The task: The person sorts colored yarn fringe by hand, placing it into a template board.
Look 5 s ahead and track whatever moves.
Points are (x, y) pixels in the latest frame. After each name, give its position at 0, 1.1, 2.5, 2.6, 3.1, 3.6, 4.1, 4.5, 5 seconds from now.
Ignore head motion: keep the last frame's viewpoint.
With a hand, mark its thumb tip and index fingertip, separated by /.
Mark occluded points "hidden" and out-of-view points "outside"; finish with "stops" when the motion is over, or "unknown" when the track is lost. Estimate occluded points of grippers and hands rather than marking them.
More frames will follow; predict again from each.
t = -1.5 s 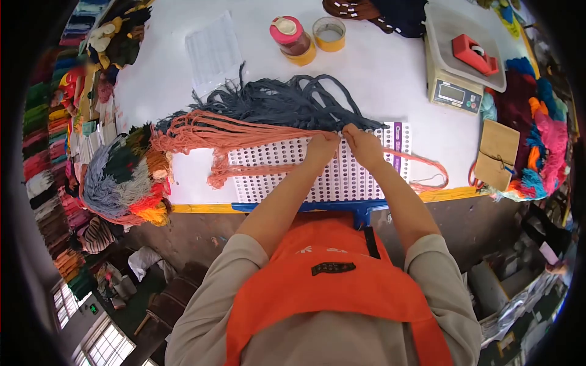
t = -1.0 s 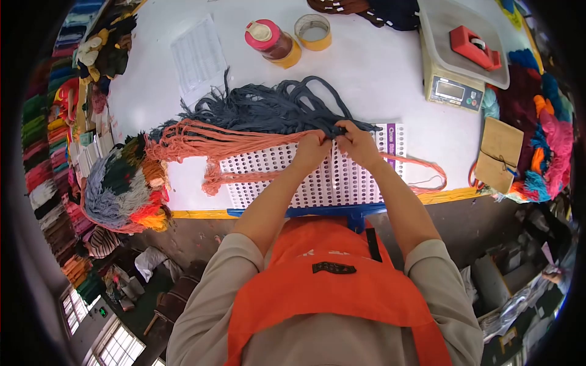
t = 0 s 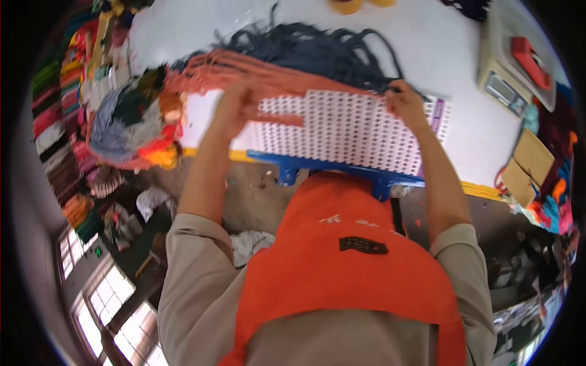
salmon yarn bunch: (273, 118) (160, 228) (270, 281) (286, 292) (396, 337) (466, 337) (518, 318) (499, 330) (479, 353)
left hand: (251, 84)/(250, 92) (135, 241)/(137, 236) (250, 280)/(260, 277) (270, 293)/(280, 290) (409, 345)/(412, 339) outside/(480, 365) (529, 320)/(532, 311) (518, 330)/(523, 318) (483, 361)/(493, 352)
right hand: (387, 92)/(387, 89) (322, 210)/(324, 198) (344, 277)/(347, 276) (353, 281)/(356, 278) (413, 289)/(414, 287) (415, 284)/(416, 281) (440, 276)/(438, 274) (509, 296)/(509, 293) (487, 351)/(488, 348)

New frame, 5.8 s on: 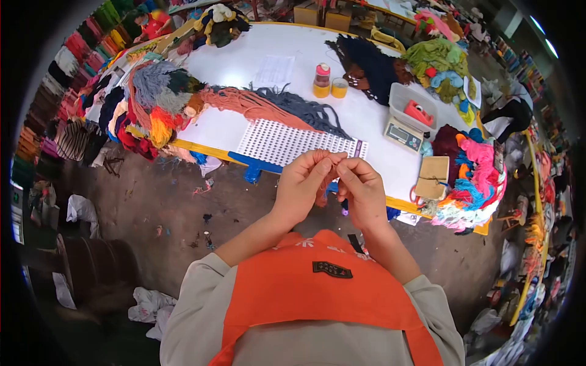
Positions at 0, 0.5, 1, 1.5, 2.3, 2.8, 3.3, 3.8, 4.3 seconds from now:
salmon yarn bunch: (323, 188) (294, 160) (313, 118) (276, 102) (266, 90) (250, 110) (262, 100) (282, 116) (281, 112)
thin salmon yarn strands: hidden hidden hidden hidden hidden (367, 159) (387, 151) (377, 148) (375, 149)
left hand: (327, 160)/(337, 160) (297, 128)/(309, 129) (308, 92)/(326, 95) (276, 75)/(288, 78) (274, 70)/(280, 76) (196, 70)/(199, 70) (288, 107)/(291, 111) (330, 129)/(329, 132) (323, 125)/(321, 128)
right hand: (341, 166)/(336, 169) (307, 137)/(305, 135) (321, 108)/(321, 109) (298, 82)/(295, 84) (284, 78)/(282, 81) (437, 166)/(433, 166) (366, 134)/(365, 135) (336, 129)/(338, 129) (338, 128)/(339, 128)

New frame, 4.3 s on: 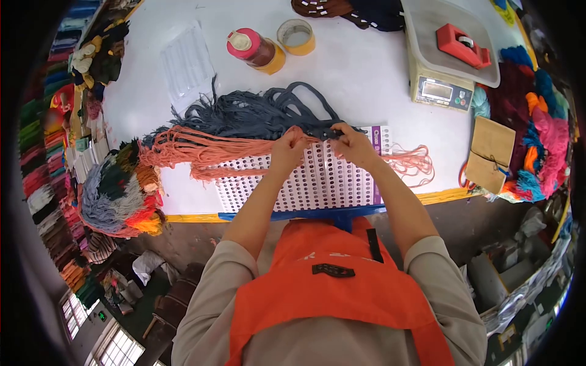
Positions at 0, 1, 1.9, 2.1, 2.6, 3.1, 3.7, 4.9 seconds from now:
salmon yarn bunch: (233, 172) (248, 172) (172, 265) (165, 283) (162, 297) (165, 299) stops
left hand: (307, 143)/(304, 145) (236, 151)/(235, 155) (196, 262)/(213, 237) (179, 281)/(198, 268) (166, 298)/(185, 292) (166, 303)/(190, 298) (169, 300)/(195, 292) (167, 306)/(192, 294)
right hand: (333, 143)/(334, 131) (331, 137)/(334, 133) (216, 265)/(215, 258) (204, 287)/(205, 284) (192, 305)/(191, 301) (196, 304)/(199, 302) (201, 308)/(202, 307) (201, 307)/(202, 304)

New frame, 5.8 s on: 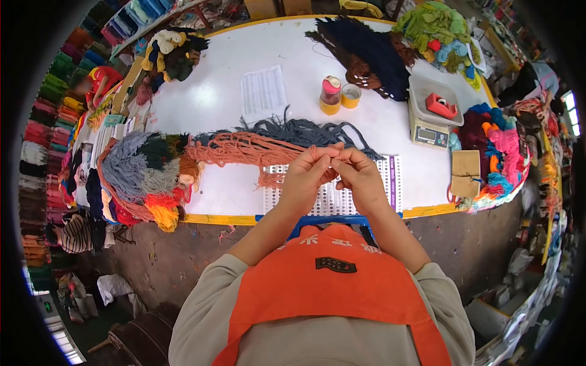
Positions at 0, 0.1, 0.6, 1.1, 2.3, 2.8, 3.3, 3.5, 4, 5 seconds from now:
salmon yarn bunch: (277, 179) (277, 179) (262, 171) (245, 170) (316, 162) (317, 165) (267, 149) (244, 159) (260, 162) (316, 204)
thin salmon yarn strands: hidden hidden (400, 176) (428, 197) (418, 174) (413, 172) hidden hidden hidden hidden
left hand: (320, 153)/(335, 153) (317, 151)/(331, 153) (196, 142)/(199, 139) (230, 137)/(234, 134) (366, 156)/(366, 157) (370, 164)/(369, 164) (236, 121)/(238, 123) (200, 132)/(202, 132) (233, 145)/(243, 146) (285, 200)/(278, 213)
right hand: (338, 158)/(336, 159) (345, 156)/(343, 160) (463, 173)/(460, 174) (462, 170)/(461, 167) (376, 157)/(374, 152) (375, 159)/(372, 154) (373, 155)/(373, 155) (373, 156)/(373, 153) (452, 179)/(449, 177) (445, 172)/(442, 171)

